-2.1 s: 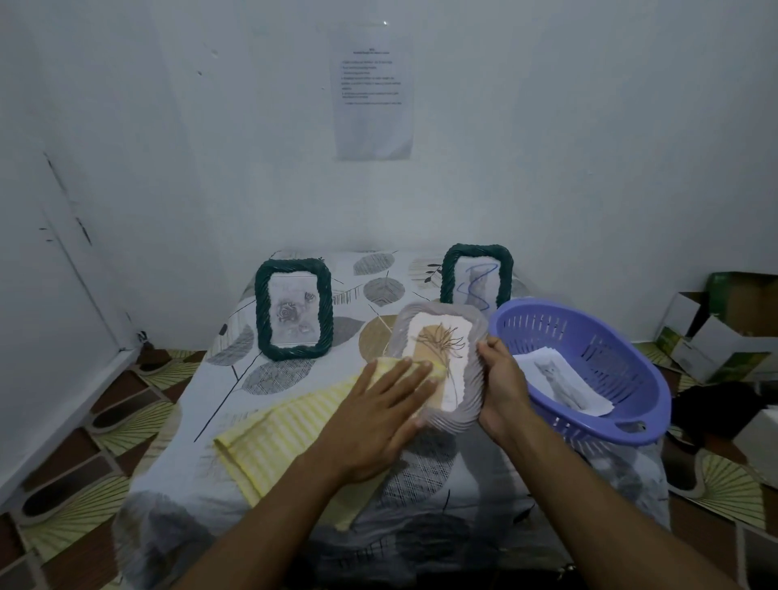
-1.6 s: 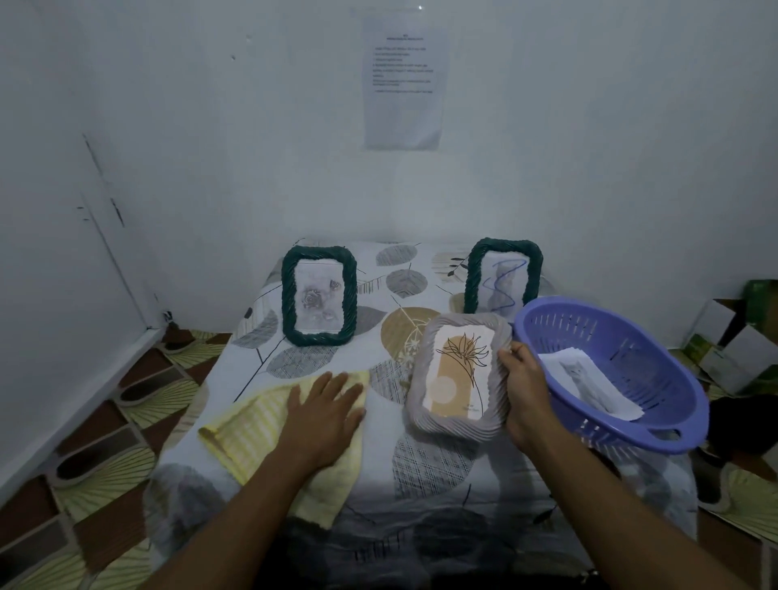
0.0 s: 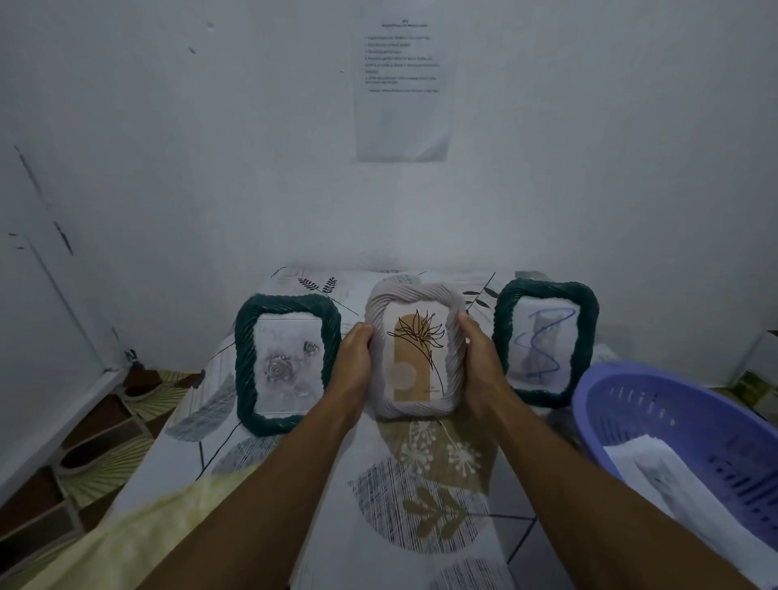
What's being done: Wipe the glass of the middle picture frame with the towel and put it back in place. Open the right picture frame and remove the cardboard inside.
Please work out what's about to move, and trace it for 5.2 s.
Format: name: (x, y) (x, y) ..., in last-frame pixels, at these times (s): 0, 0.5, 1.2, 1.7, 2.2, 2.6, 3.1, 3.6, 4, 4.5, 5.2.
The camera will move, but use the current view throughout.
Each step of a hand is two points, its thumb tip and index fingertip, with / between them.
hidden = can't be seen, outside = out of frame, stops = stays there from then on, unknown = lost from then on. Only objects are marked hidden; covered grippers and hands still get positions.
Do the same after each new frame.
green picture frame: (545, 342) (545, 342) (545, 342) (545, 342) (545, 342) (538, 343) (540, 309) (530, 371) (495, 464) (456, 484) (476, 470)
paper with blue scribble: (543, 343) (543, 343) (543, 343) (543, 343) (543, 343) (537, 343) (538, 310) (528, 373) (494, 465) (458, 484) hidden
left hand: (374, 328)/(388, 342) (392, 340)/(380, 331) (345, 395)/(250, 339) (352, 400)/(252, 338) (386, 394)/(344, 335) (471, 345)/(453, 287) (457, 375)/(435, 316) (430, 523)/(409, 470) (411, 511)/(414, 492) (412, 465)/(407, 500) (426, 454)/(426, 413)
right hand: (456, 312)/(429, 324) (456, 335)/(438, 344) (460, 378)/(446, 370) (457, 377)/(447, 368) (467, 369)/(458, 357) (578, 300)/(578, 277) (588, 273)/(584, 264) (593, 314)/(588, 297) (553, 396)/(550, 381) (521, 424)/(513, 405) (517, 420)/(500, 434)

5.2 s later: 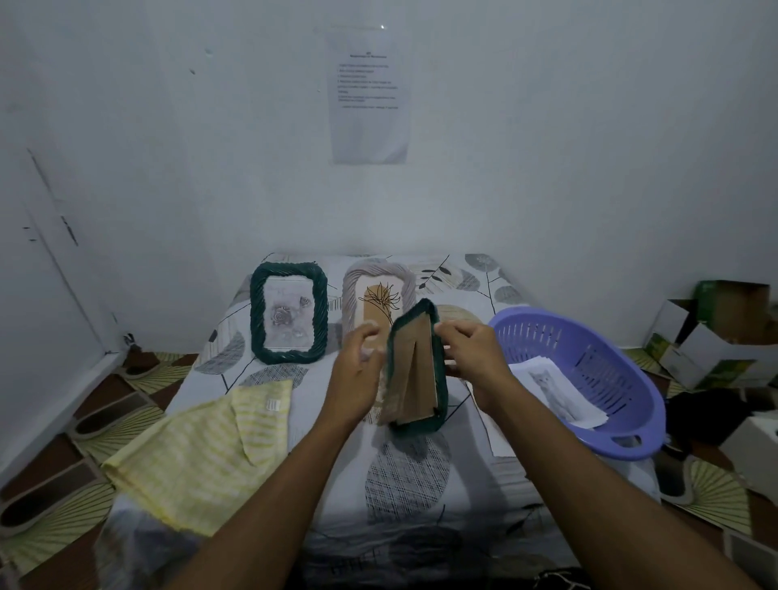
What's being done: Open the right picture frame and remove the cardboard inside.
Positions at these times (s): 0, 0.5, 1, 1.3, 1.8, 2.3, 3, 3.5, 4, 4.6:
green picture frame: (417, 367) (398, 417) (395, 425) (405, 418) (413, 425) (419, 416) stops
brown cardboard backing: (410, 371) (398, 417) (394, 425) (405, 418) (412, 423) (420, 415) (422, 415) stops
left hand: (382, 347)/(383, 326) (377, 370)/(367, 354) (351, 365)/(364, 360) (364, 363)/(364, 352) (380, 405)/(376, 388) (396, 432)/(387, 405) (391, 439)/(391, 404) (390, 430)/(385, 400) (446, 417)/(405, 389) (448, 409)/(419, 399)
right hand: (436, 325)/(426, 334) (431, 363)/(423, 361) (429, 369)/(431, 391) (441, 364)/(433, 370) (437, 392)/(445, 362) (454, 423)/(453, 392) (468, 440)/(449, 413) (466, 429)/(458, 412) (477, 404)/(463, 390) (458, 395)/(449, 401)

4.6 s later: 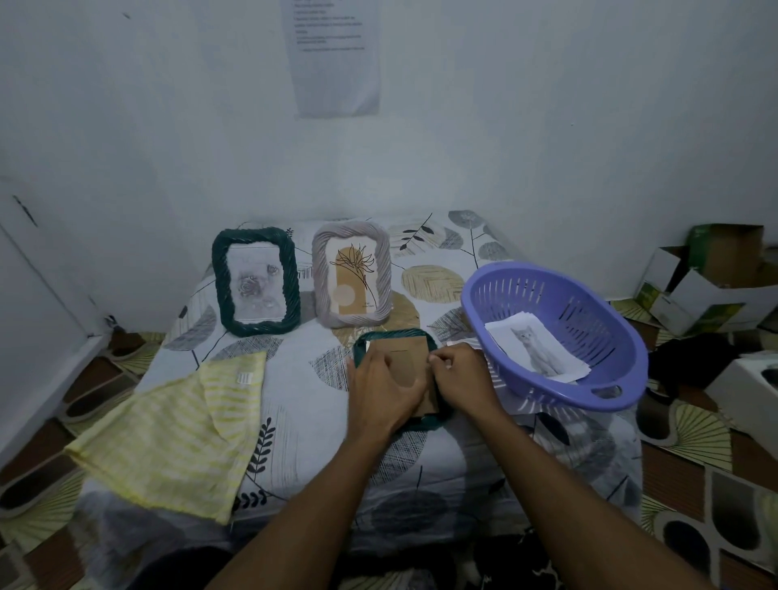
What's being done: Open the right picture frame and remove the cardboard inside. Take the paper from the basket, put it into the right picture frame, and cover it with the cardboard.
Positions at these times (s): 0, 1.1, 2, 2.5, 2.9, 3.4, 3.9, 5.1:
brown cardboard backing: (401, 375) (398, 368) (393, 373) (390, 358) (384, 360) (367, 367) (312, 380) (308, 390)
paper with blue scribble: hidden hidden hidden (408, 390) (408, 390) (408, 390) (391, 380) (392, 377)
left hand: (423, 372)/(394, 363) (386, 341)/(374, 336) (420, 382)/(376, 371) (415, 374)/(375, 359) (398, 369)/(367, 353) (334, 360)/(334, 348) (272, 370)/(280, 357) (383, 371)/(365, 367)
right hand: (435, 356)/(427, 363) (426, 349)/(419, 345) (441, 367)/(422, 361) (428, 351)/(422, 347) (419, 350)/(418, 338) (418, 350)/(406, 342) (422, 368)/(411, 358) (433, 364)/(415, 358)

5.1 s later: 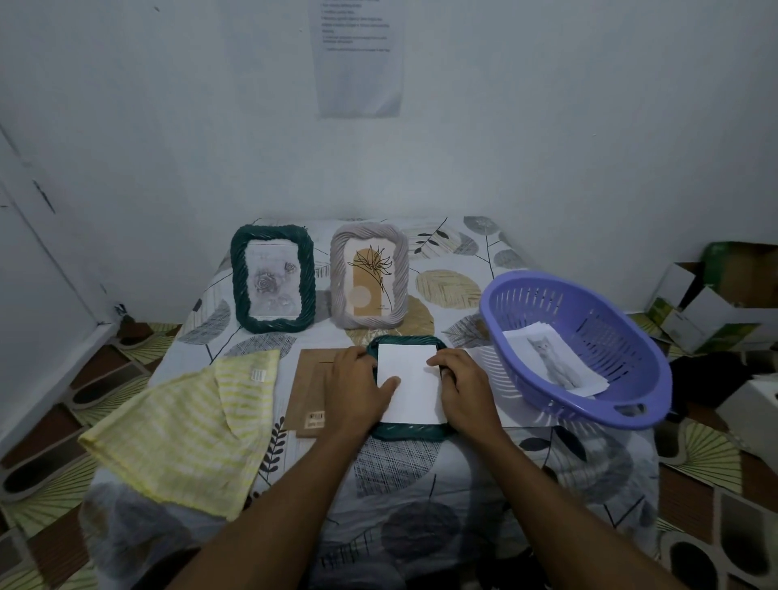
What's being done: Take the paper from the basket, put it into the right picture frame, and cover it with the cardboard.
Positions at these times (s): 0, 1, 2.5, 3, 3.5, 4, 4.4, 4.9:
paper with blue scribble: (410, 383) (447, 362) (499, 388) stops
paper with cat picture: (554, 360) (554, 360) (555, 368) (553, 364) (546, 324) (420, 348) (408, 383) (407, 381)
left hand: (398, 376)/(380, 371) (417, 343)/(414, 344) (497, 322)/(488, 306) (496, 321)/(483, 302) (466, 303)/(455, 297) (393, 343)/(386, 320) (389, 371)/(384, 358) (387, 375)/(384, 361)
right hand: (449, 371)/(430, 364) (510, 306)/(501, 300) (526, 341)/(533, 331) (529, 357)/(541, 358) (540, 286)/(540, 289) (438, 343)/(438, 328) (423, 375)/(428, 365) (428, 379)/(429, 366)

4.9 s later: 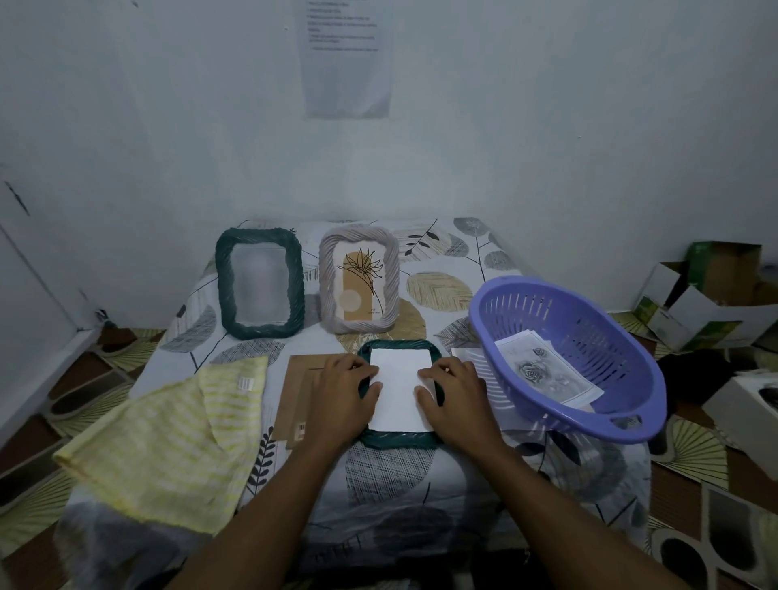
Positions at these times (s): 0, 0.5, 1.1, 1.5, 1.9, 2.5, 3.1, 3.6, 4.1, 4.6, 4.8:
brown cardboard backing: (309, 398) (309, 398) (309, 398) (309, 398) (306, 402) (389, 371) (394, 388) (392, 391) stops
paper with cat picture: (400, 389) (399, 392) (388, 398) (387, 411) (387, 411) (387, 411) hidden hidden hidden hidden hidden
left hand: (378, 381)/(375, 367) (380, 383)/(375, 367) (371, 387)/(365, 370) (338, 370)/(329, 366) (318, 386)/(296, 385) (396, 347)/(375, 345) (369, 367)/(366, 347) (367, 373)/(367, 359) (372, 376)/(366, 378) (371, 379)/(364, 365) (372, 380)/(365, 364)
right hand: (420, 384)/(421, 370) (420, 388)/(420, 370) (413, 387)/(410, 373) (414, 382)/(415, 371) (413, 384)/(415, 374) (420, 353)/(417, 343) (424, 371)/(422, 356) (422, 376)/(419, 362) (415, 379)/(415, 371) stops

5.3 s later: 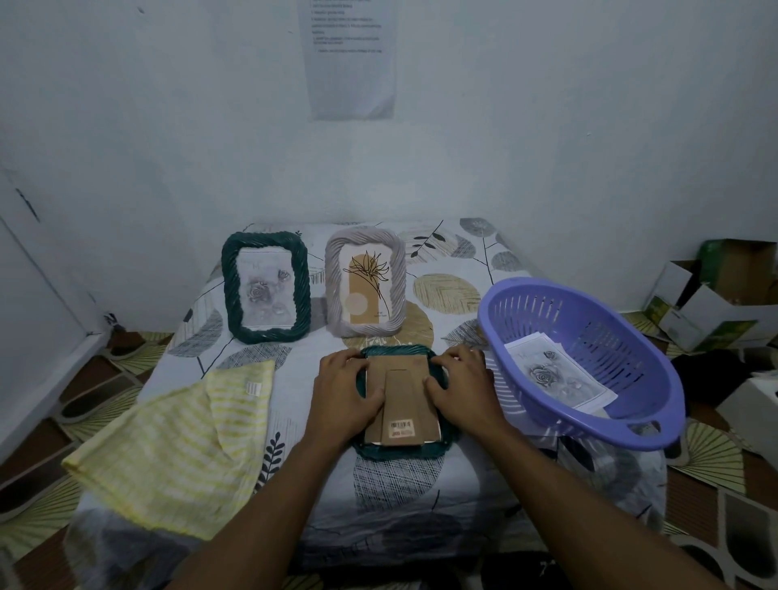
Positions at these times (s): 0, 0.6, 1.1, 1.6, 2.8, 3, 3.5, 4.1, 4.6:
left hand: (382, 385)/(369, 361) (380, 385)/(370, 353) (378, 392)/(370, 374) (378, 446)/(358, 440) (379, 444)/(359, 426) (379, 445)/(360, 435) (381, 448)/(363, 439) (381, 447)/(369, 440) (372, 414)/(363, 395)
right hand: (426, 374)/(432, 356) (428, 374)/(428, 351) (431, 388)/(427, 370) (437, 452)/(448, 440) (435, 447)/(432, 427) (436, 449)/(433, 427) (438, 448)/(433, 426) (439, 451)/(432, 432) (444, 424)/(441, 407)

